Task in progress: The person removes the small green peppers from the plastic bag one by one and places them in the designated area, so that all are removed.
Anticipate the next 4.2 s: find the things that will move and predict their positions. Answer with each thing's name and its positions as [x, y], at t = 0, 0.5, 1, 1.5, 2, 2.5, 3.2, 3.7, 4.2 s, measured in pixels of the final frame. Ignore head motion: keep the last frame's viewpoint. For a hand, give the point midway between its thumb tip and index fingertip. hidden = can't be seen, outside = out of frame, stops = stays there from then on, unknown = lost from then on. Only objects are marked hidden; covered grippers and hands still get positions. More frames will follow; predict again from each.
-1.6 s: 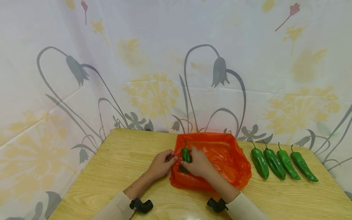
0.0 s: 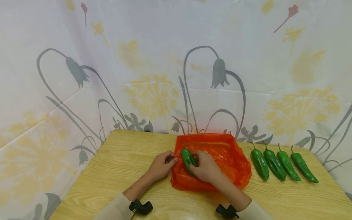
small green pepper: [189, 161] [197, 155] [202, 151] [220, 150] [250, 149] [269, 147] [281, 147] [288, 147] [294, 150]
right hand: [192, 161] [198, 155] [205, 150] [223, 148] [253, 148] [273, 145] [286, 144] [293, 145] [301, 148]

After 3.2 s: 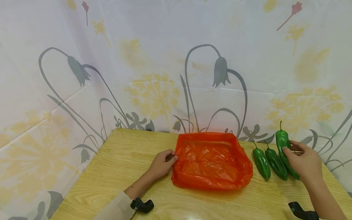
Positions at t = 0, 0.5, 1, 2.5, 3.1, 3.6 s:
small green pepper: [283, 146] [290, 147] [296, 149] [307, 162] stops
right hand: [288, 143] [295, 145] [303, 148] [318, 165] [318, 166] [318, 159]

